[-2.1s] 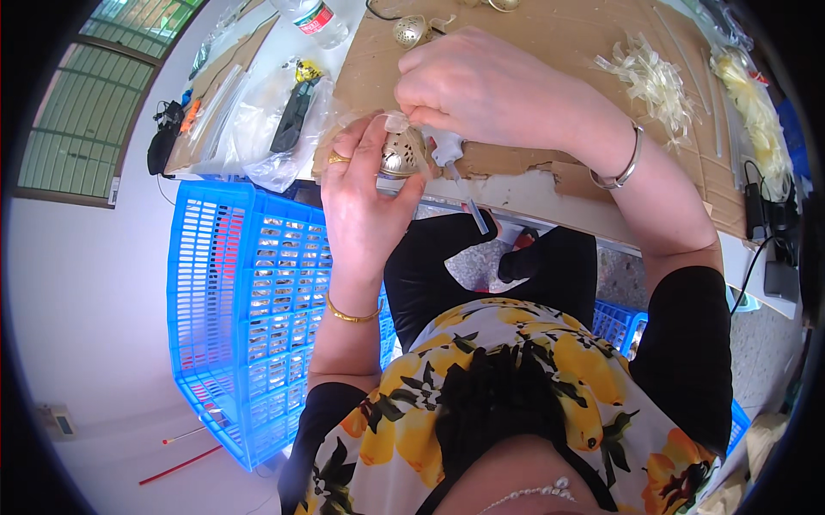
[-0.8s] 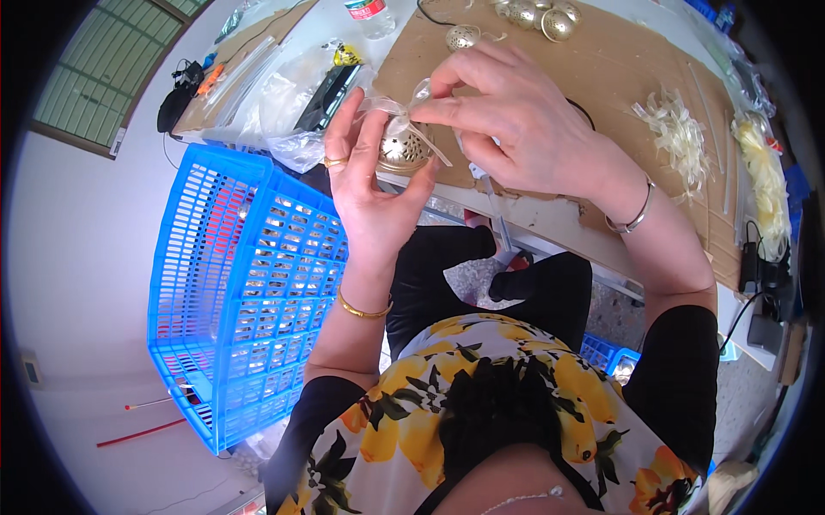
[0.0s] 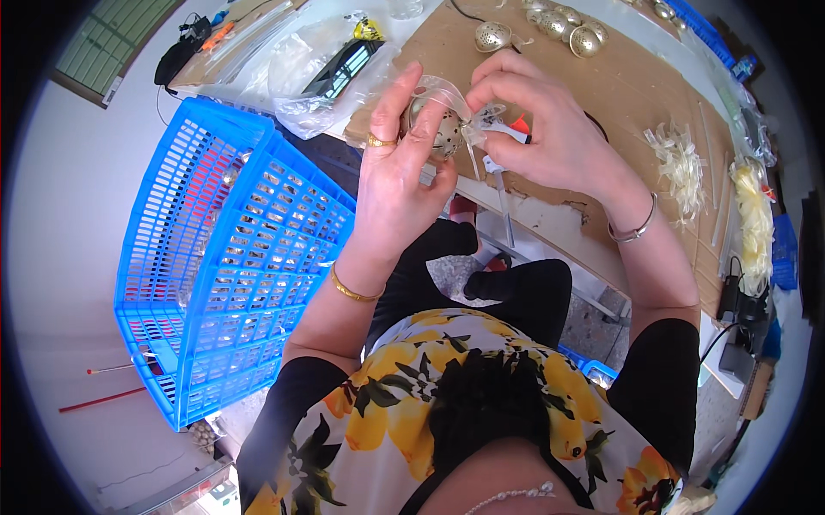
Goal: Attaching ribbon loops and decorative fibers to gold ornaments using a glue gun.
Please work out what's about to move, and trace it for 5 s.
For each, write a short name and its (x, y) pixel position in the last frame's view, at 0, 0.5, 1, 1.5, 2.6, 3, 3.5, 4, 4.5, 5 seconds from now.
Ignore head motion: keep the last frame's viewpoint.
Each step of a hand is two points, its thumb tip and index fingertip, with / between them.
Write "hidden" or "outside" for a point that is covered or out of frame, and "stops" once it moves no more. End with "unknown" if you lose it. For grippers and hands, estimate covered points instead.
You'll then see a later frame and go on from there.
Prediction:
gold bell ornament: (436, 127) (438, 137) (461, 82) hidden hidden hidden hidden hidden hidden hidden
gold bell ornament: (586, 40) (586, 40) (586, 40) (586, 40) (586, 40) (584, 40) (592, 43) (513, 92) (485, 117) (495, 148)
sheer cream ribbon bow: (464, 122) (454, 112) (487, 62) hidden hidden hidden hidden hidden hidden hidden
left hand: (438, 156)/(448, 97) (456, 173)/(431, 87) (490, 128)/(441, 18) (390, 86)/(404, 97) (400, 79)/(406, 89) (419, 88)/(427, 83) (400, 79)/(408, 65) (488, 116)/(453, 57) (512, 144)/(460, 47) (505, 176)/(492, 74)
right hand: (498, 137)/(484, 109) (483, 133)/(471, 60) (488, 115)/(477, 50) unknown

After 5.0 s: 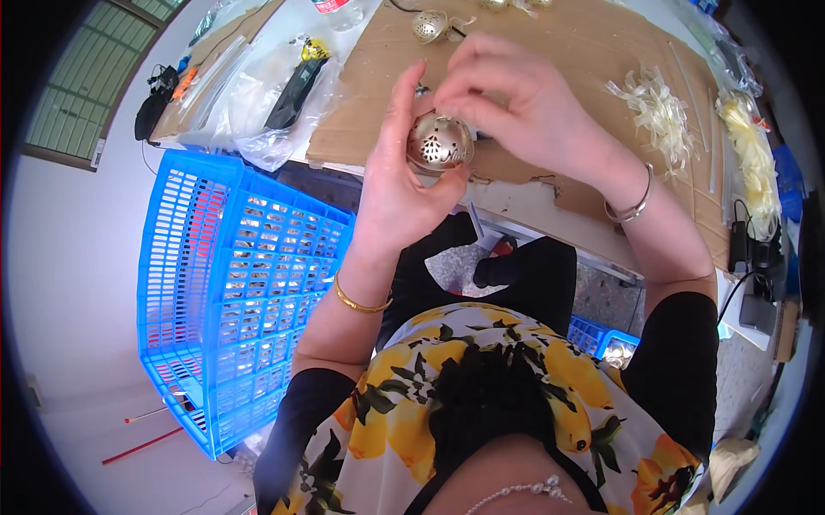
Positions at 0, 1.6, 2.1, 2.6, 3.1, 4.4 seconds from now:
gold bell ornament: (440, 143) (454, 157) (453, 163) (462, 168) (458, 162) (473, 183)
left hand: (458, 168)/(417, 70) (492, 188)/(464, 124) (491, 197)/(468, 123) (464, 179)/(467, 128) (473, 181)/(450, 119) (474, 186)/(472, 142)
right hand: (458, 107)/(446, 94) (485, 74)/(460, 66) (486, 71)/(457, 64) (504, 95)/(484, 112) (506, 68)/(474, 63) (497, 70)/(465, 68)

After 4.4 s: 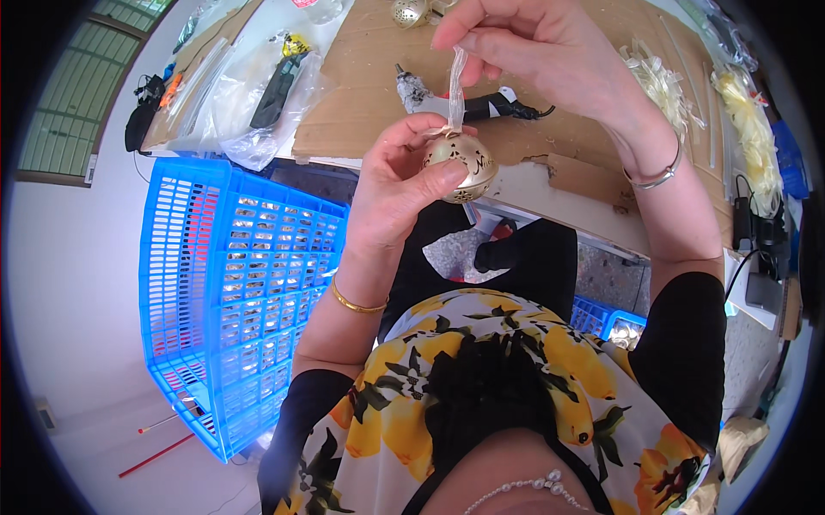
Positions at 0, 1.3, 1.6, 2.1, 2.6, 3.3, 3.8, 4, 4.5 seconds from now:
gold bell ornament: (459, 167) (451, 161) (463, 169) (461, 170) (465, 177) (317, 136) (348, 152) stops
white hot glue gun: (445, 104) (445, 104) (445, 104) (445, 104) (445, 104) (440, 115) (448, 99) (444, 69) (428, 101)
left hand: (460, 170)/(456, 124) (444, 156)/(448, 116) (473, 195)/(470, 126) (455, 174)/(460, 124) (485, 227)/(473, 129) (303, 155)/(291, 103) (343, 166)/(338, 119) (352, 167)/(340, 120) (363, 166)/(338, 113)
right hand: (473, 46)/(439, 47) (460, 30)/(435, 32) (462, 31)/(432, 31) (460, 28)/(431, 28) (448, 51)/(427, 55) (473, 114)/(452, 75) (483, 112)/(460, 78) (486, 111)/(450, 77) (485, 137)/(435, 107)

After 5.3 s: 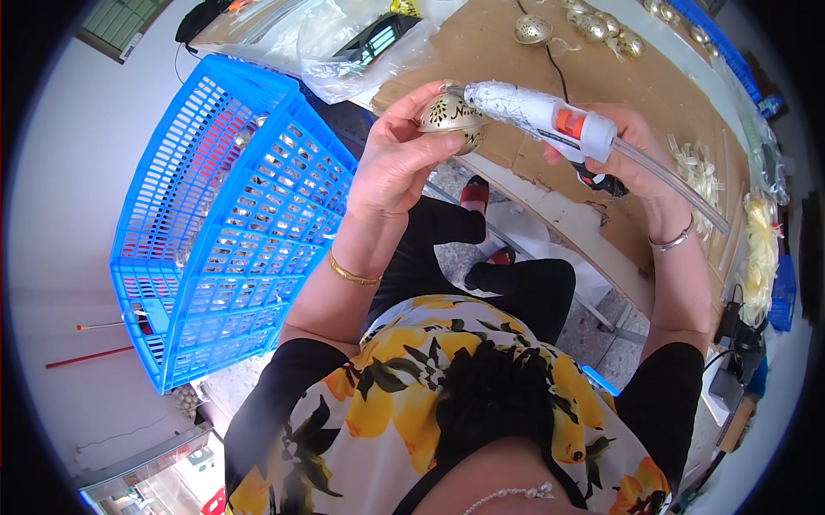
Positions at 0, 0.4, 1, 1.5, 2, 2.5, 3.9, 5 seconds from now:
gold bell ornament: (451, 124) (448, 122) (442, 122) (376, 95) (461, 80) (469, 80) (517, 146) (508, 144)
white hot glue gun: (545, 120) (546, 115) (542, 114) (519, 127) (533, 144) stops
sheer cream ribbon bow: hidden hidden hidden hidden hidden (691, 238) (538, 125) (526, 118)
left hand: (458, 140)/(448, 86) (455, 140)/(446, 85) (448, 140)/(442, 87) (369, 107)/(367, 69) (455, 85)/(458, 50) (462, 81)/(470, 54) (524, 180)/(530, 117) (518, 171)/(518, 116)
right hand: (585, 167)/(550, 126) (584, 163)/(554, 128) (576, 160)/(555, 126) (549, 157)/(538, 120) (714, 101)/(698, 76) (704, 247)/(704, 236) (557, 124)/(558, 112) (553, 126)/(557, 110)

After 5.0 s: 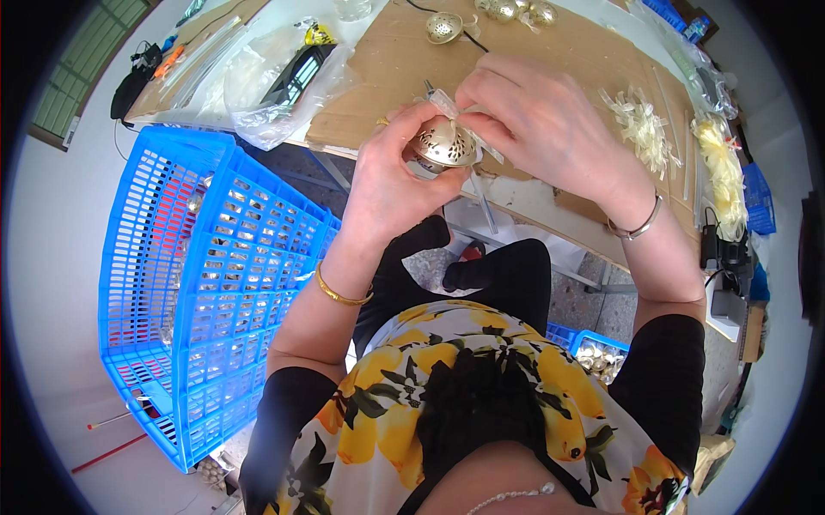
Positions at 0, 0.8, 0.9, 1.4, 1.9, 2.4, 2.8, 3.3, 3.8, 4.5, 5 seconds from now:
gold bell ornament: (442, 145) (417, 133) (416, 133) (406, 139) (400, 135) (510, 110) (771, 318) hidden hidden hidden hidden
gold bell ornament: (443, 27) (443, 27) (443, 27) (443, 27) (443, 27) (443, 27) (443, 27) (443, 27) (443, 27) (455, 5) (479, 58)
sheer cream ribbon bow: (452, 116) (433, 106) (432, 105) (420, 109) (408, 109) (527, 90) (783, 324) hidden hidden hidden hidden
left hand: (459, 168)/(445, 115) (428, 150)/(418, 99) (427, 150)/(417, 100) (420, 151)/(399, 109) (433, 158)/(390, 102) (517, 142)/(522, 81) (414, 105)/(411, 102) (345, 83)/(354, 106) (366, 88)/(366, 77) (351, 90)/(366, 103) (406, 68)/(395, 37)
right hand: (480, 116)/(478, 100) (504, 143)/(452, 113) (504, 143)/(452, 114) (491, 152)/(436, 120) (477, 145)/(434, 112) (500, 133)/(508, 87) (770, 327)/(774, 308) (707, 385)/(710, 386) (509, 34)/outside outside/(456, 1) (495, 54)/(479, 37)

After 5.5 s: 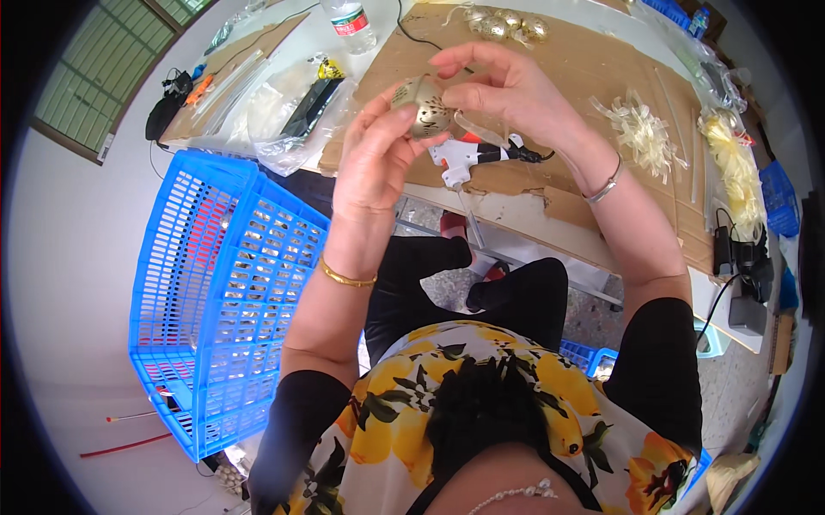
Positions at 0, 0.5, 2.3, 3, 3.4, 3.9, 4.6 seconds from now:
gold bell ornament: (421, 107) (423, 123) (448, 159) (470, 167) (476, 183) (470, 179) (463, 188)
left hand: (409, 107)/(416, 80) (417, 128)/(417, 93) (472, 183)/(442, 132) (489, 210)/(462, 135) (496, 230)/(479, 146) (488, 222)/(468, 144) (484, 225)/(467, 150)
right hand: (453, 94)/(438, 60) (462, 99)/(456, 96) (472, 88)/(451, 84) (489, 80)/(470, 71) (476, 62)/(463, 53) (483, 55)/(470, 48) (463, 84)/(452, 78)

